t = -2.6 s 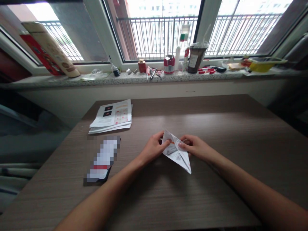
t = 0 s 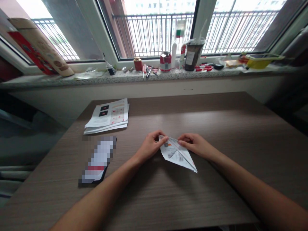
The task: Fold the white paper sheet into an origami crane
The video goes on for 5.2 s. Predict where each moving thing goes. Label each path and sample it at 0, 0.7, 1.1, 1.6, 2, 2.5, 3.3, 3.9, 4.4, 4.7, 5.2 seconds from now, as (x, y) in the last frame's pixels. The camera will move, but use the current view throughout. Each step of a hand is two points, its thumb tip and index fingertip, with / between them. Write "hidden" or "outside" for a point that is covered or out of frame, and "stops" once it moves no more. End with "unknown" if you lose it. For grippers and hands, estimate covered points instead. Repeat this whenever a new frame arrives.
white folded origami paper: (176, 154) (173, 145) (173, 145) (174, 138) (173, 141) (173, 144) (174, 146) stops
left hand: (169, 138)/(167, 141) (167, 141)/(167, 139) (167, 140)/(169, 135) (167, 143)/(168, 137) (165, 140)/(167, 138) (164, 141)/(169, 139) (166, 143)/(169, 141) (166, 143)/(169, 141) (165, 145)/(169, 144) (170, 152)/(171, 145) (171, 151)/(171, 146)
right hand: (179, 143)/(177, 145) (181, 139)/(185, 140) (180, 137)/(180, 135) (179, 136)/(181, 132) (179, 137)/(179, 136) (180, 139)/(180, 140) (174, 139)/(178, 138) (180, 140)/(175, 138) (182, 143)/(176, 142) (183, 144)/(178, 143) (178, 143)/(177, 142)

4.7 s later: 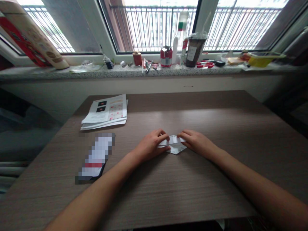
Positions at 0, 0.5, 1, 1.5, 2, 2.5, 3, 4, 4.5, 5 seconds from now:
white folded origami paper: (174, 144) (174, 144) (173, 144) (171, 143) (172, 145) (171, 146) (172, 143) (171, 143) (171, 145) (168, 144)
left hand: (169, 149)/(170, 142) (170, 148)/(170, 143) (170, 140)/(170, 137) (169, 138)/(169, 139) (171, 139)/(172, 140) (171, 138)/(170, 140) (168, 136)/(167, 139) (168, 137)/(166, 137) (169, 137)/(168, 139) (164, 138)/(164, 137)
right hand: (182, 141)/(177, 140) (177, 140)/(176, 139) (178, 139)/(178, 139) (178, 140)/(178, 140) (178, 140)/(179, 140) (178, 140)/(179, 139) (182, 134)/(181, 133) (185, 130)/(183, 132) (184, 131)/(182, 133) (183, 136)/(179, 131)

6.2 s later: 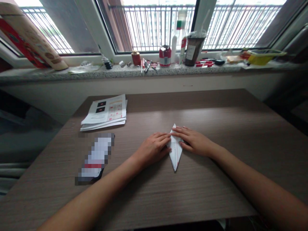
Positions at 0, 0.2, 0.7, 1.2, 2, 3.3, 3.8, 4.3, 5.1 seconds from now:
white folded origami paper: (175, 148) (175, 148) (175, 148) (175, 148) (169, 141) (165, 136) (169, 139) stops
left hand: (171, 149)/(173, 141) (170, 152)/(173, 142) (164, 169)/(176, 157) (168, 179)/(178, 164) (159, 149)/(163, 145) (155, 140)/(158, 137) (163, 149)/(168, 141) (169, 147)/(168, 133) (163, 143)/(167, 136)
right hand: (180, 144)/(171, 134) (180, 144)/(171, 134) (180, 144)/(171, 135) (180, 145)/(171, 135) (181, 146)/(174, 140) (179, 141)/(173, 135) (176, 143)/(170, 133) (176, 144)/(169, 132) (176, 143)/(172, 134)

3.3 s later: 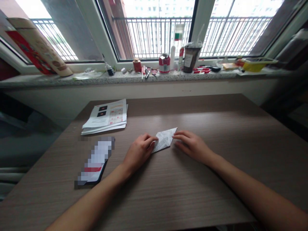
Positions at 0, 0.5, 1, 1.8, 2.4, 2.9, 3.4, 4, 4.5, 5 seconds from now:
white folded origami paper: (164, 139) (168, 142) (169, 141) (168, 142) (170, 143) stops
left hand: (155, 143)/(158, 141) (163, 153)/(167, 145) (168, 150)/(167, 137) (163, 147)/(166, 140) (163, 148)/(168, 141) (167, 157)/(171, 148) (167, 158)/(171, 149) (167, 156)/(171, 149) stops
right hand: (178, 144)/(172, 139) (175, 147)/(169, 137) (175, 147)/(169, 136) (176, 147)/(171, 138) (180, 145)/(176, 143) (179, 147)/(175, 147) (179, 147)/(176, 147) (179, 151)/(174, 147) (179, 154)/(175, 150) (179, 146)/(176, 147)

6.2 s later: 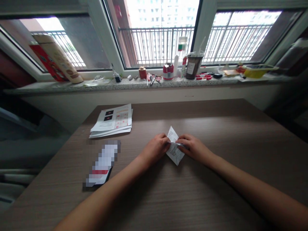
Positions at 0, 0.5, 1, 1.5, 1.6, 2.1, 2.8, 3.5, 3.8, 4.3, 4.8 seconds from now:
white folded origami paper: (175, 146) (174, 146) (175, 146) (175, 145) (175, 145) (174, 141) (173, 139) (176, 144) stops
left hand: (169, 145)/(170, 146) (168, 144)/(170, 145) (169, 144)/(170, 145) (168, 142)/(169, 142) (168, 142)/(168, 142) (167, 141)/(169, 137) (170, 132)/(169, 125) (168, 139)/(169, 133) (169, 140)/(169, 135) (169, 141)/(168, 136) (172, 139)/(171, 136)
right hand: (179, 148)/(175, 145) (179, 144)/(175, 145) (178, 144)/(176, 145) (177, 143)/(177, 143) (178, 142)/(178, 143) (177, 140)/(174, 135) (175, 144)/(177, 140) (176, 144)/(171, 134) (176, 143)/(171, 133) (178, 143)/(174, 136) (178, 142)/(175, 137)

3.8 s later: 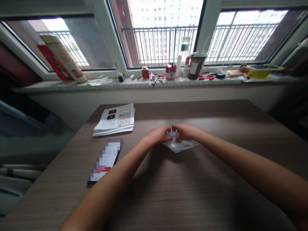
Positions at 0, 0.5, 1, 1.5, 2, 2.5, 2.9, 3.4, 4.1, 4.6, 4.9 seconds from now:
white folded origami paper: (177, 144) (176, 143) (177, 144) (176, 144) (176, 146) (177, 150) (176, 151) (179, 159) (176, 152) stops
left hand: (171, 139)/(171, 134) (171, 140)/(170, 136) (174, 139)/(173, 135) (171, 138)/(172, 136) (170, 140)/(172, 140) (171, 146)/(173, 144) (173, 146)/(173, 147) (176, 147)/(177, 146) (173, 143)/(172, 145) stops
right hand: (178, 143)/(173, 132) (180, 142)/(176, 136) (180, 142)/(177, 136) (180, 142)/(177, 137) (182, 142)/(179, 139) (187, 146)/(182, 144) (183, 150)/(181, 147) (184, 149)/(183, 145) (188, 140)/(188, 144) (190, 138)/(188, 140) (190, 136)/(191, 137)

